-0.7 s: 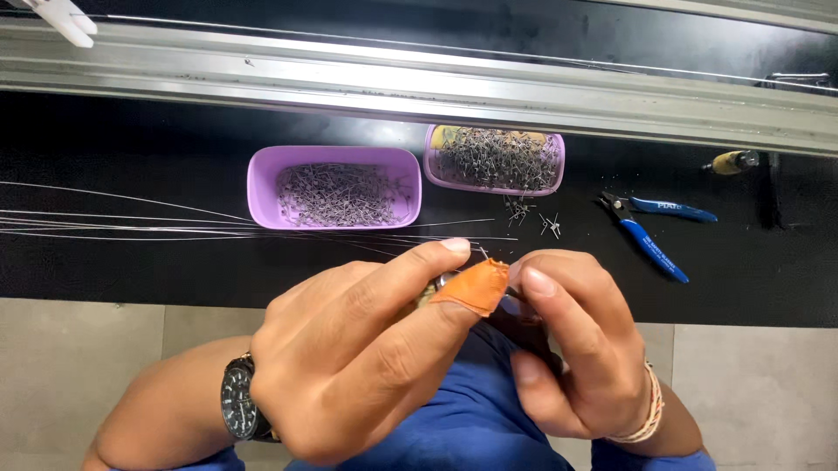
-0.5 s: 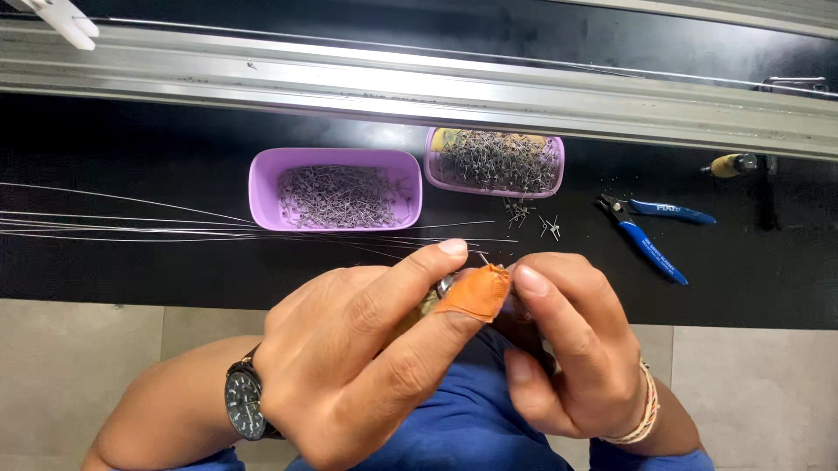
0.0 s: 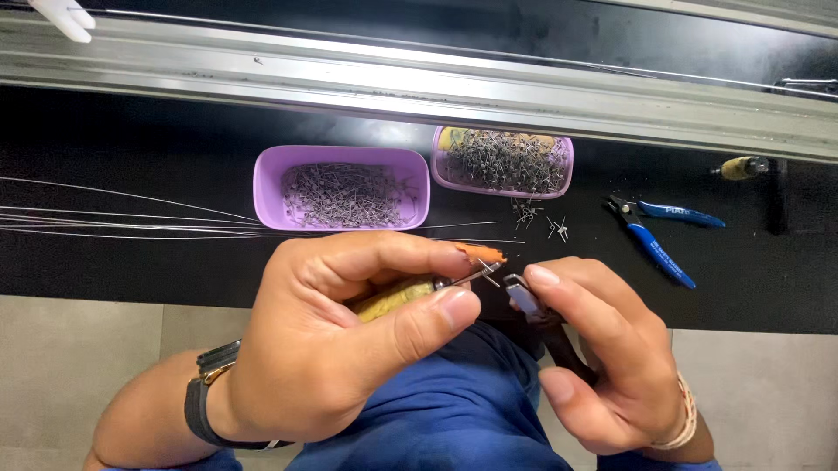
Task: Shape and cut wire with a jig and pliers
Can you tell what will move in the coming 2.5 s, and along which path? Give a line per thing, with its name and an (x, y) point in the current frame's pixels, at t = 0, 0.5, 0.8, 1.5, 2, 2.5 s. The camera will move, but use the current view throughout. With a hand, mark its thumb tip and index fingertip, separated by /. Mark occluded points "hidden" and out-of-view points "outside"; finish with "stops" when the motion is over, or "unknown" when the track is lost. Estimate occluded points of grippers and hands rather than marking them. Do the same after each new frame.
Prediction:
yellow-handled wire jig: (398, 300) (399, 305) (392, 324) hidden hidden (347, 266)
black-handled flat-nose pliers: (546, 324) (525, 327) (543, 365) (538, 388) (506, 396) (541, 285)
small coiled wire piece: (488, 272) (488, 273) (460, 309) (369, 428) (388, 436) (428, 239)
left hand: (462, 308)/(475, 271) (463, 316)/(470, 276) (467, 346)/(462, 324) (373, 437)/(373, 401) (376, 451)/(381, 414) (418, 270)/(425, 235)
right hand: (553, 377)/(541, 278) (532, 367)/(520, 284) (550, 390)/(512, 321) (559, 409)/(501, 387) (489, 376)/(453, 400) (545, 331)/(542, 238)

